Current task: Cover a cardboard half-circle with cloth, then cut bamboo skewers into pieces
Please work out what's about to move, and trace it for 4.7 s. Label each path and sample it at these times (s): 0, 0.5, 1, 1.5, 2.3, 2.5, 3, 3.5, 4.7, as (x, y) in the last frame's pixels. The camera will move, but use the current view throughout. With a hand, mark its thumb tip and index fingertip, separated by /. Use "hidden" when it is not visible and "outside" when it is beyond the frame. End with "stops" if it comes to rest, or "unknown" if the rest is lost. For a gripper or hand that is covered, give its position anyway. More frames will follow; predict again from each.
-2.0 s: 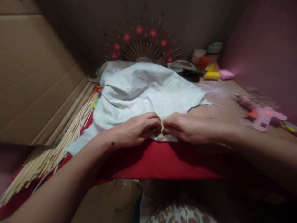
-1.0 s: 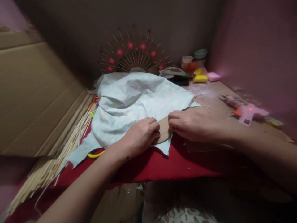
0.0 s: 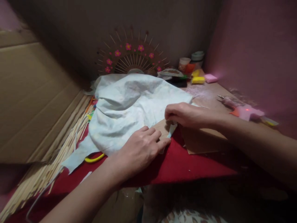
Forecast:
cardboard half-circle: (161, 129) (160, 128) (158, 132) (158, 132) (158, 131) (158, 131) (156, 132) (155, 132) (160, 133)
left hand: (161, 145)/(169, 141) (157, 140)/(165, 138) (156, 141)/(152, 129) (156, 146)/(152, 134) (155, 144)/(153, 133) (157, 145)/(153, 133) (152, 134)/(154, 132) (144, 138)/(146, 144) (161, 145)/(165, 140)
right hand: (170, 117)/(168, 122) (174, 136)/(168, 141) (171, 135)/(170, 142) (172, 138)/(170, 144) (172, 141)/(169, 144) (173, 139)/(168, 142) (169, 135)/(168, 139) (172, 133)/(171, 139) (166, 135)/(160, 133)

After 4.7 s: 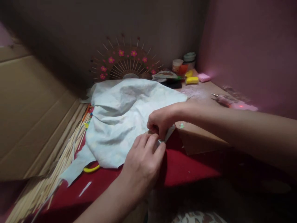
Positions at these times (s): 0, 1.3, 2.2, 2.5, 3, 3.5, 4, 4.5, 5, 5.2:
cardboard half-circle: (158, 136) (160, 130) (160, 131) (158, 132) (160, 131) (159, 129) (156, 128) (157, 127) (159, 130) (160, 130)
pale blue cloth: (129, 116) (127, 115) (123, 118) (121, 117) (121, 116) (121, 116) (119, 116) (120, 119) (119, 119) (121, 117)
left hand: (160, 149)/(163, 144) (159, 139)/(151, 132) (164, 138)/(153, 131) (165, 138)/(153, 130) (165, 140)/(154, 130) (164, 135)/(154, 131) (162, 135)/(154, 131) (162, 138)/(153, 133) (162, 142)/(153, 138) (160, 142)/(153, 139)
right hand: (164, 137)/(159, 136) (160, 119)/(156, 118) (174, 141)/(173, 131) (172, 135)/(171, 127) (177, 140)/(174, 133) (172, 137)/(173, 129) (158, 133)/(160, 127) (155, 133)/(157, 126) stops

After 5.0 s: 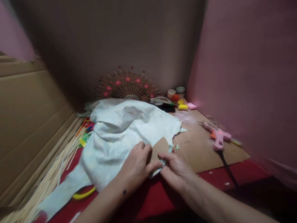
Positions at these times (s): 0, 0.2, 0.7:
cardboard half-circle: (159, 151) (160, 150) (156, 157)
pale blue cloth: (123, 138) (125, 136) (135, 132)
left hand: (161, 162)/(152, 158) (159, 163)/(152, 159) (141, 153)/(140, 147)

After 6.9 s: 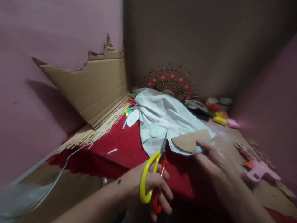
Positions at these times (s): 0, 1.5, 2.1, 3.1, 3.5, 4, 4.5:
cardboard half-circle: (191, 141) (192, 138) (195, 133) (200, 130) stops
pale blue cloth: (166, 119) (166, 117) (165, 115) (168, 113) (168, 113) (166, 113) (166, 113)
yellow and red handled scissors: (159, 162) (150, 159) (155, 142) (157, 138) (162, 134) (166, 133) (164, 133)
left hand: (168, 189)/(169, 176) (145, 184)/(143, 185) (152, 160)/(148, 160) (155, 152)/(150, 155) (157, 147)/(159, 146) (160, 143)/(161, 146) (163, 141)/(159, 144)
right hand: (195, 141)/(197, 129) (196, 137)/(197, 124) (199, 132)/(199, 122) (205, 130)/(204, 120) (207, 130)/(206, 118) (206, 130)/(202, 122) (206, 129)/(202, 121)

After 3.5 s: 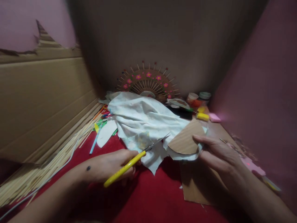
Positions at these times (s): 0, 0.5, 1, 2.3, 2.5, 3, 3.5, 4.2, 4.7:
pale blue cloth: (147, 123) (145, 122) (145, 122) (147, 120) (146, 120) (147, 120) (148, 119) (151, 118) (151, 118)
yellow and red handled scissors: (142, 154) (146, 151) (144, 151) (148, 148) (149, 147) (153, 145) (155, 144) (158, 142) (159, 141)
left hand: (135, 177)/(139, 171) (140, 168)/(142, 171) (142, 167)/(138, 170) (150, 161)/(146, 164) (150, 161)/(151, 163) (152, 156)/(151, 159) unknown

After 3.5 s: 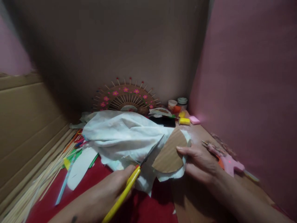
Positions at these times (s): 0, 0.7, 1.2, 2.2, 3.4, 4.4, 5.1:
cardboard half-circle: (170, 153) (171, 152) (170, 153) (167, 156) (167, 157) (167, 161) (167, 160)
pale blue cloth: (128, 141) (130, 141) (130, 140) (130, 139) (133, 137) stops
yellow and red handled scissors: (139, 168) (142, 165) (143, 163) (142, 162) (137, 160) (142, 155) (142, 155)
right hand: (176, 150)/(169, 135) (178, 151)/(171, 133) (177, 151)/(170, 133) (175, 156)/(167, 137) (176, 156)/(166, 137) (176, 159)/(165, 139) (175, 160)/(167, 141)

